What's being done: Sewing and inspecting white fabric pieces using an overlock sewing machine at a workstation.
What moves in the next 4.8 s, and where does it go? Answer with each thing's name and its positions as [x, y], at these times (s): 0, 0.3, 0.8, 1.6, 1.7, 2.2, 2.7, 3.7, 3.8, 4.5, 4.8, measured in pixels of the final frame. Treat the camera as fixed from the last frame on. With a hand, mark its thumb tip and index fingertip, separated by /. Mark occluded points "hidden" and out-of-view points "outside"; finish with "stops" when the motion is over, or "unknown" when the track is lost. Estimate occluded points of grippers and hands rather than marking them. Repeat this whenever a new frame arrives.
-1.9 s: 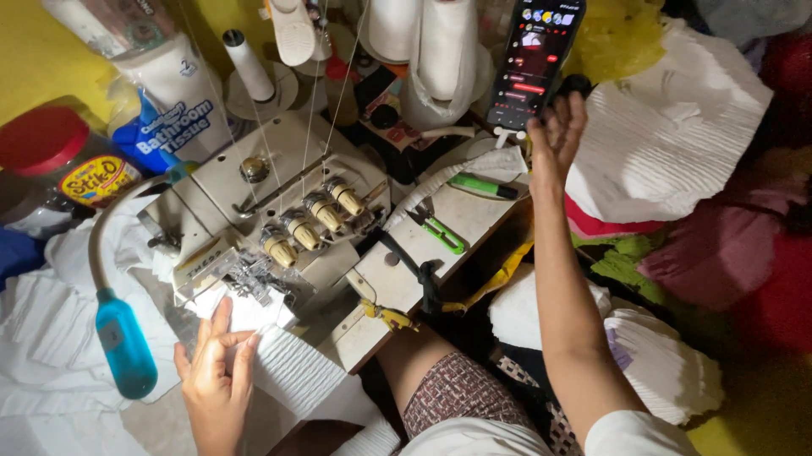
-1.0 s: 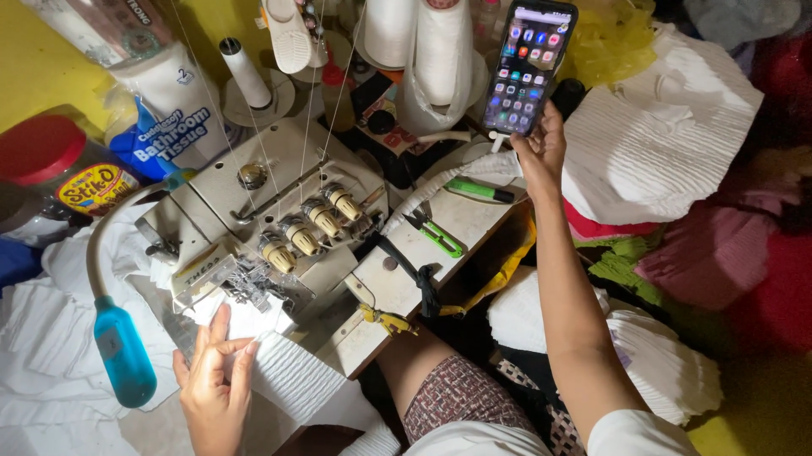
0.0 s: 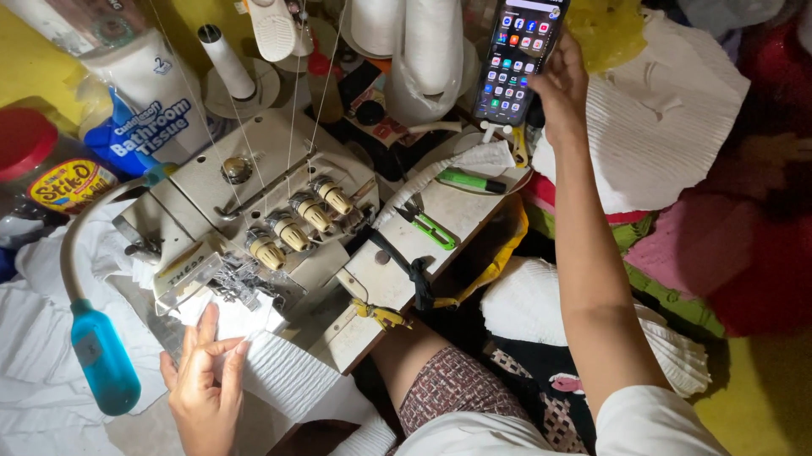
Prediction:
white ribbed fabric strip: [287, 371] [286, 371] [285, 372] [283, 373] [273, 370] [274, 382] [267, 390] [265, 364] [265, 363] [260, 360] [250, 362]
left hand: [247, 349]/[240, 354] [246, 349]/[240, 352] [245, 350]/[239, 353] [242, 348]/[240, 348] [235, 343]/[234, 345] [257, 354]/[255, 358] [241, 345]/[237, 354] [235, 301]/[223, 307] [236, 302]/[225, 307] [64, 289]/[43, 283] outside
right hand: [526, 76]/[549, 28] [528, 90]/[546, 38] [517, 97]/[544, 39] [320, 363]/[310, 343] [305, 387]/[293, 363] [292, 407]/[296, 398] [281, 427]/[275, 419] [278, 400]/[277, 392] [282, 402]/[281, 393] [302, 408]/[290, 388] [291, 412]/[283, 378]

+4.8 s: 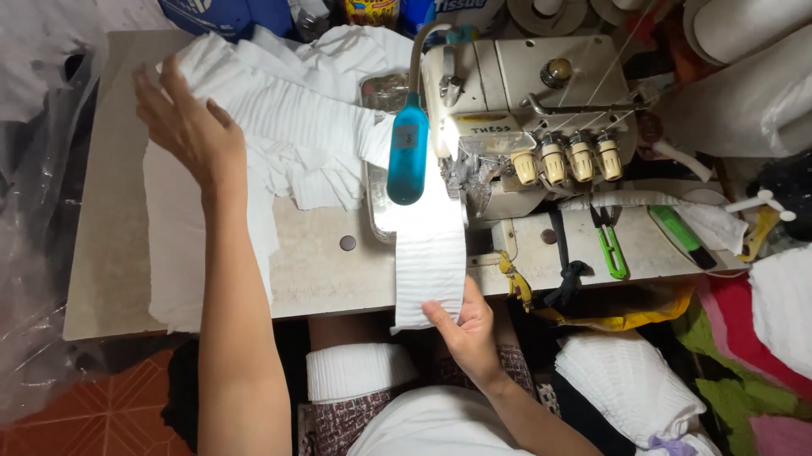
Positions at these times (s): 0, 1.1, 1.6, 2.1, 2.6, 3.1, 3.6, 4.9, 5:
white ribbed fabric strip: [430, 243] [434, 232] [426, 222] [424, 204] [370, 136] [370, 136] [370, 136] [353, 102] [354, 107]
white ribbed fabric strip: [359, 370] [359, 370] [359, 370] [358, 373] [344, 374] [323, 379] [432, 291] [433, 263] [432, 263]
heap of sewn white fabric strips: [289, 114] [274, 120] stops
left hand: [208, 107]/[181, 66] [318, 399]/[314, 395] [300, 389]/[299, 370] [293, 387]/[293, 387] [254, 387]/[256, 393] [218, 398]/[217, 400] [433, 251]/[417, 255] [374, 143]/[361, 113] [368, 154]/[356, 123]
right hand: [425, 304]/[432, 273] [438, 290]/[454, 254] [432, 267]/[443, 231] [431, 246]/[440, 210] [393, 311]/[379, 299] [355, 349]/[342, 336] [411, 340]/[400, 320] [427, 320]/[421, 303] [427, 318]/[424, 300]

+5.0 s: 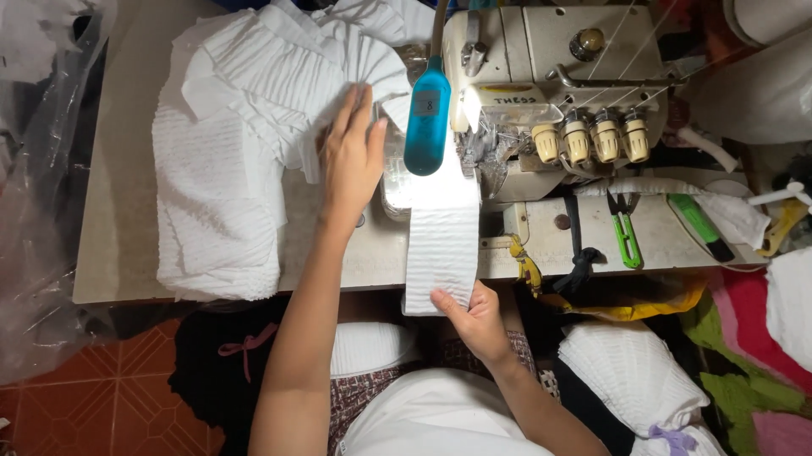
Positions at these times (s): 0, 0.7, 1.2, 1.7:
white ribbed fabric strip: [441, 241] [447, 239] [444, 218] [441, 191]
white ribbed fabric strip: [372, 347] [372, 347] [372, 347] [352, 354]
left hand: [381, 124]/[370, 91] [336, 322]/[339, 316] [308, 368]/[309, 359] [293, 355]/[287, 354]
right hand: [434, 295]/[431, 277] [449, 304]/[470, 270] [452, 283]/[468, 248] [453, 242]/[460, 214]

